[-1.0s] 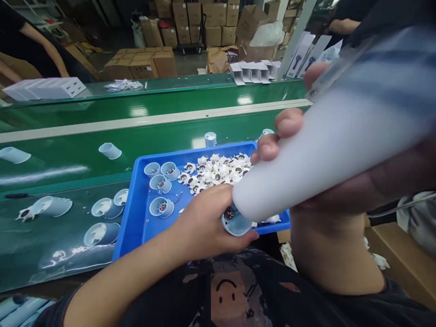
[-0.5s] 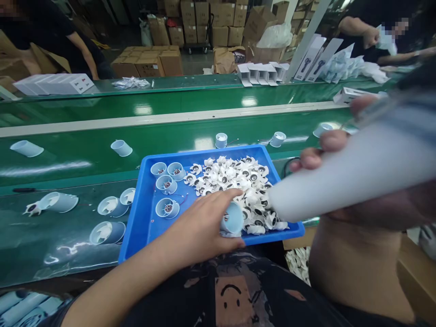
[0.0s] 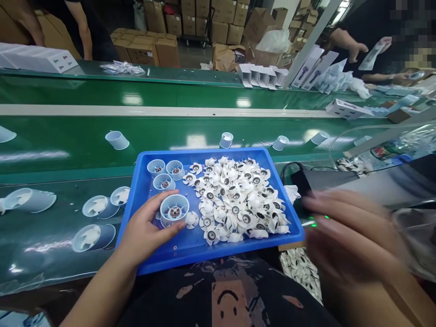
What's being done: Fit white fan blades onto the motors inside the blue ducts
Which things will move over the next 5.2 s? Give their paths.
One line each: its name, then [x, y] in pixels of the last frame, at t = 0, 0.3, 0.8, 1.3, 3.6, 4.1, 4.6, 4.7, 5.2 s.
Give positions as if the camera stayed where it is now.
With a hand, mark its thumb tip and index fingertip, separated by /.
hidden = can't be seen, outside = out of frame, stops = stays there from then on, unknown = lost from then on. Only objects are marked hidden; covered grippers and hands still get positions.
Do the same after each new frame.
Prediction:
large white dispenser bottle: [392, 188] [392, 188] [392, 188] [392, 188] hidden hidden [375, 190] [375, 190] hidden
light blue motor duct: [174, 211] [166, 220] [186, 227] [188, 230] hidden hidden hidden hidden hidden
white fan blade: hidden hidden [210, 207] [191, 227] hidden hidden hidden hidden hidden
light blue motor duct: hidden hidden hidden hidden [250, 245] [232, 223] [174, 216] [167, 225] [175, 238]
left hand: [184, 220]/[177, 193] [173, 227]/[169, 196] [191, 240]/[192, 204] [202, 233]/[196, 209] [273, 261]/[263, 227] [239, 240]/[238, 204] [182, 227]/[174, 198] [175, 237]/[171, 201] [192, 248]/[184, 217]
right hand: [270, 195]/[261, 182] [243, 188]/[244, 187] [214, 200]/[204, 204] [189, 229]/[184, 225] unknown

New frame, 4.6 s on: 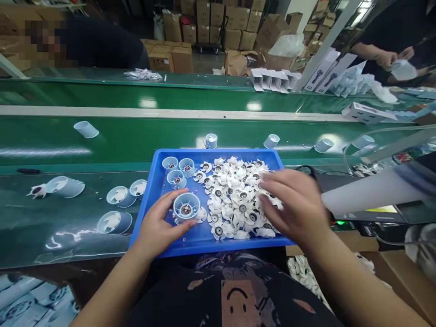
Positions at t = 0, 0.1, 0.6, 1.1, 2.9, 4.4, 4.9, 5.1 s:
large white dispenser bottle: [381, 193] [381, 193] hidden hidden hidden [407, 204] [401, 176] [386, 179]
light blue motor duct: [186, 208] [180, 215] [186, 226] [184, 233] hidden hidden hidden hidden
white fan blade: hidden hidden [209, 203] [187, 229] hidden hidden hidden hidden
left hand: [193, 218]/[186, 192] [187, 226]/[183, 194] [202, 237]/[195, 208] [197, 230]/[194, 212] [185, 140]/[184, 137] unknown
right hand: [241, 189]/[241, 181] [235, 187]/[236, 184] [211, 204]/[205, 197] [192, 226]/[189, 230] unknown

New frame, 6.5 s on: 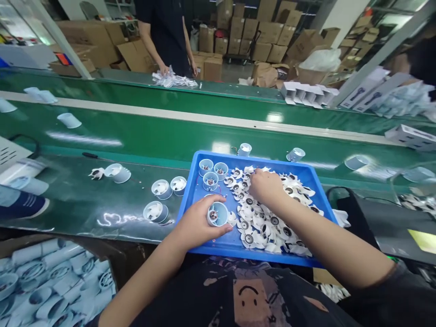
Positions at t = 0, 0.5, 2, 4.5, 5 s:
light blue motor duct: [217, 215] [241, 218] hidden hidden hidden
light blue motor duct: [209, 203] [209, 203] [209, 203] [312, 252] [273, 223]
left hand: [228, 225]/[223, 201] [251, 230]/[251, 204] [178, 147]/[174, 142] [341, 278]/[335, 245] [291, 245]/[287, 210]
right hand: [247, 186]/[250, 183] [256, 219]/[249, 209] [314, 240]/[301, 230] unknown

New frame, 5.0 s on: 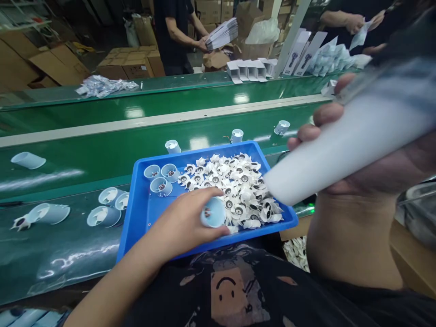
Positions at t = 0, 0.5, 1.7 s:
light blue motor duct: [213, 213] [181, 212] [186, 226]
left hand: [225, 229]/[221, 196] [189, 217]/[185, 201] [196, 227]/[190, 212]

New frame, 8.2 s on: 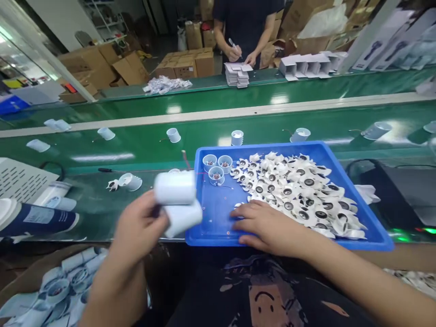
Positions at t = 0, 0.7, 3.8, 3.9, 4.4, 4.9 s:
pair of light blue motor ducts: [178, 203] [236, 202] stops
light blue motor duct: hidden hidden [292, 206] [262, 201] [228, 199] [221, 220]
left hand: [165, 216]/[169, 198] [229, 212]/[227, 195] [300, 216]/[296, 195] [278, 209]/[268, 189] [238, 202]/[226, 183] [233, 236]/[222, 194]
right hand: [239, 237]/[233, 232] [253, 228]/[250, 223] unknown

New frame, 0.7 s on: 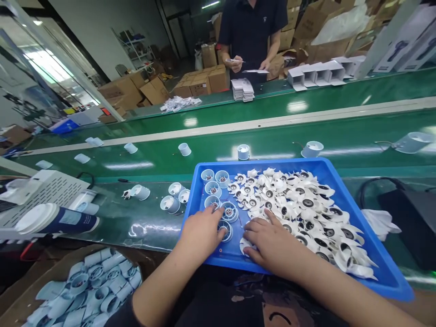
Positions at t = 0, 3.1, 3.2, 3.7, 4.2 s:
light blue motor duct: hidden [275, 231] [247, 223] [218, 217] [205, 239]
left hand: [222, 229]/[223, 211] [284, 244]/[281, 220] [263, 233]/[255, 211] [227, 222]/[218, 200] [210, 258]/[211, 212]

